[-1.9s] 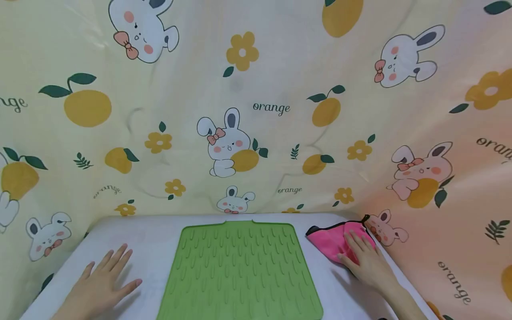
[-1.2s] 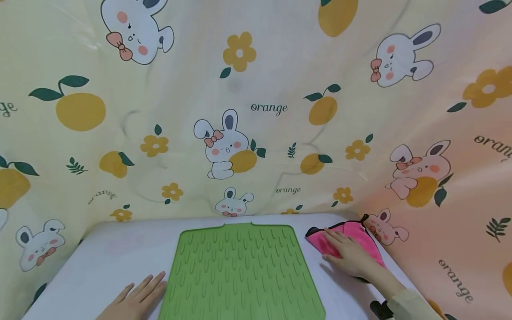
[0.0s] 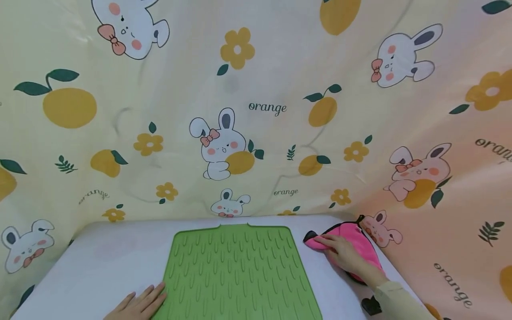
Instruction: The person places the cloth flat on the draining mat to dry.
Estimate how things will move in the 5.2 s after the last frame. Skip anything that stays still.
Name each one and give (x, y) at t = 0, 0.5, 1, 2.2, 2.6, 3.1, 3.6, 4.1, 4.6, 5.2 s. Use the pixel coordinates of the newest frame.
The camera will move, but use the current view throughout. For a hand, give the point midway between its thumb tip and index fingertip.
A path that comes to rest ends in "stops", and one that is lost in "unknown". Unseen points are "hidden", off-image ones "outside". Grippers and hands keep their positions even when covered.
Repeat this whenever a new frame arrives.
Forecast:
pink cloth with black trim: (346, 246) (349, 248) (354, 252) (306, 233) (270, 249) (247, 263) (249, 276) (247, 278) (244, 287) (241, 285)
right hand: (325, 244) (331, 237) (341, 225) (294, 202) (255, 217) (226, 245) (225, 282) (226, 283) (241, 242) (238, 247)

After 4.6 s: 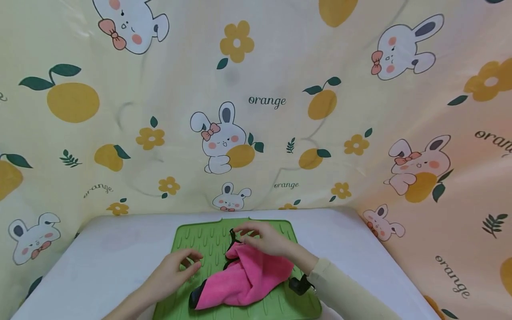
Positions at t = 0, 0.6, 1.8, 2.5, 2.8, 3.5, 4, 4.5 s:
pink cloth with black trim: (244, 277) (242, 277) (241, 277) (245, 271) (244, 268) (241, 258) (239, 252) (238, 251)
left hand: (208, 260) (228, 260) (231, 265) (219, 247) (211, 239) (201, 228) stops
right hand: (241, 235) (239, 240) (242, 238) (263, 220) (273, 218) (284, 220) stops

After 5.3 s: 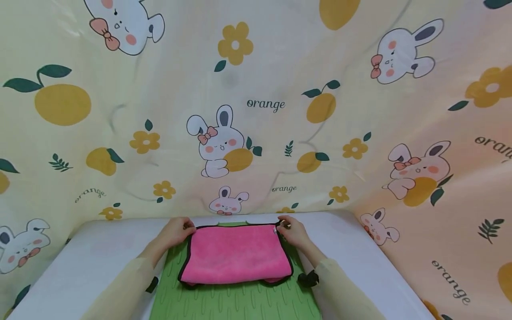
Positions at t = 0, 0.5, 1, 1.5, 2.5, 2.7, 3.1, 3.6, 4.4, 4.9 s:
left hand: (200, 229) (200, 235) (203, 282) (210, 283) (208, 285) (208, 284) (206, 282) (204, 278) (200, 273) (199, 272)
right hand: (283, 223) (288, 233) (281, 278) (272, 281) (274, 282) (274, 281) (275, 278) (275, 273) (280, 266) (283, 265)

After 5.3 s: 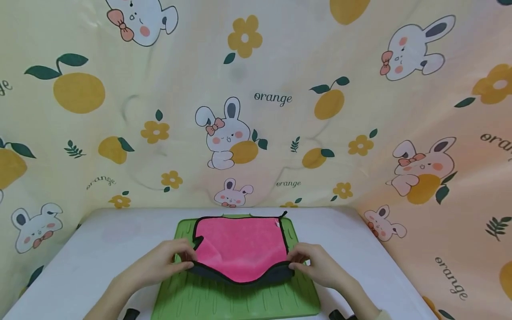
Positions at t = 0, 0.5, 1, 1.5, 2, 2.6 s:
pink cloth with black trim: (241, 251) (240, 259) (240, 264) stops
left hand: (201, 264) (199, 286) (195, 311) (195, 318) (194, 319) outside
right hand: (292, 264) (296, 281) (299, 299) (297, 308) stops

